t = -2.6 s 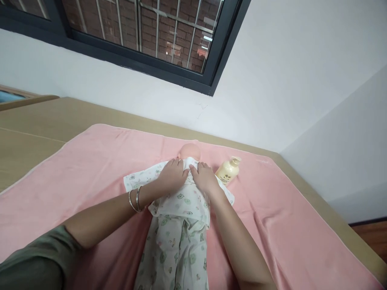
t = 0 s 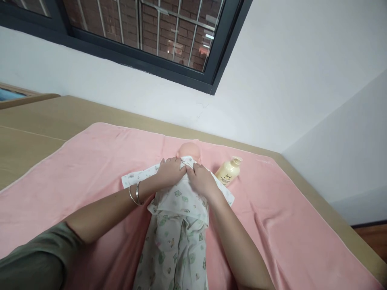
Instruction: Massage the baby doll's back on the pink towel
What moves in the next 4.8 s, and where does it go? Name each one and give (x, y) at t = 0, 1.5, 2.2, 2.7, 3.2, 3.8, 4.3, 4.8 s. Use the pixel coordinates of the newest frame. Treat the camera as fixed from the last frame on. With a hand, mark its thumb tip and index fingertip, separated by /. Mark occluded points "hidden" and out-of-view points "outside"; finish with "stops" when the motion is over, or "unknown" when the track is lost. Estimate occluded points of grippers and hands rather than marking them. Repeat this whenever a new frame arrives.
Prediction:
right hand: (189, 165)/(189, 168) (192, 162)/(193, 168) (190, 163)/(193, 169) (188, 167)/(191, 166) (187, 169)/(192, 167) (190, 167)/(193, 168) (194, 164)/(194, 164) (189, 165)/(190, 155)

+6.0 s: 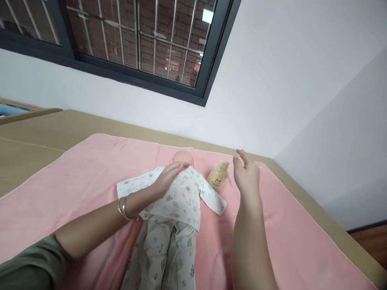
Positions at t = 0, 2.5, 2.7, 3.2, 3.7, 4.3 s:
left hand: (181, 163)/(190, 163) (182, 163)/(209, 167) (159, 150)/(195, 156) unknown
right hand: (235, 156)/(235, 148) (159, 210)/(174, 165) (135, 229)/(161, 177) (129, 253)/(135, 200) (186, 189)/(194, 161) (172, 182)/(169, 171)

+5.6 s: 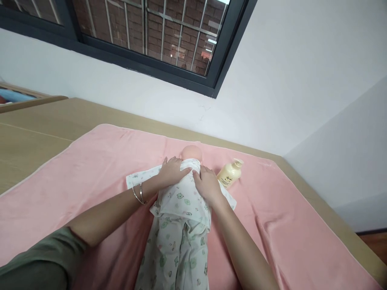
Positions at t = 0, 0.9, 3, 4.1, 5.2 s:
left hand: (190, 166)/(184, 162) (189, 169)/(184, 168) (189, 166)/(185, 169) (194, 178)/(188, 172) (189, 163)/(184, 162)

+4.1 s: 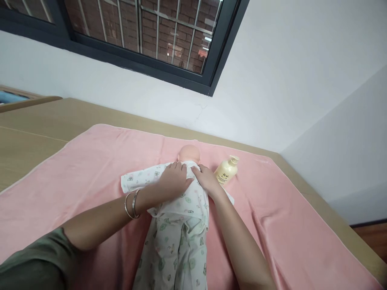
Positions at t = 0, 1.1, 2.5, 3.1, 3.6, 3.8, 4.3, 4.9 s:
left hand: (191, 175)/(185, 170) (186, 161)/(181, 160) (183, 164)/(179, 167) (183, 164)/(179, 167) (185, 167)/(179, 166) (185, 166)/(180, 166) (185, 165)/(179, 166) (183, 162)/(179, 166)

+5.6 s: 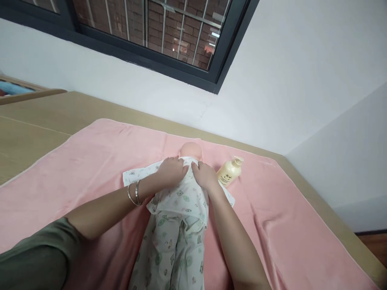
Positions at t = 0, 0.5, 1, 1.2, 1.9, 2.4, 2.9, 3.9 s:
left hand: (186, 166)/(182, 167) (186, 161)/(183, 167) (187, 162)/(182, 166) (187, 162)/(182, 166) (181, 155)/(185, 155) (190, 148)/(199, 150) (216, 145)/(233, 152) (188, 180)/(211, 169)
right hand: (193, 162)/(195, 167) (190, 168)/(193, 166) (192, 163)/(195, 166) (193, 163)/(195, 166) (186, 167)/(190, 157) (206, 161)/(204, 151) (227, 157)/(233, 151) (185, 187)/(202, 141)

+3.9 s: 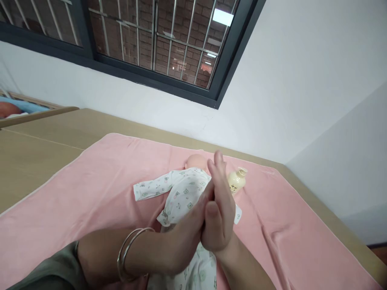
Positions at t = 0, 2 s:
left hand: (204, 192)/(221, 181) (166, 186)/(185, 158)
right hand: (203, 197)/(217, 158) outside

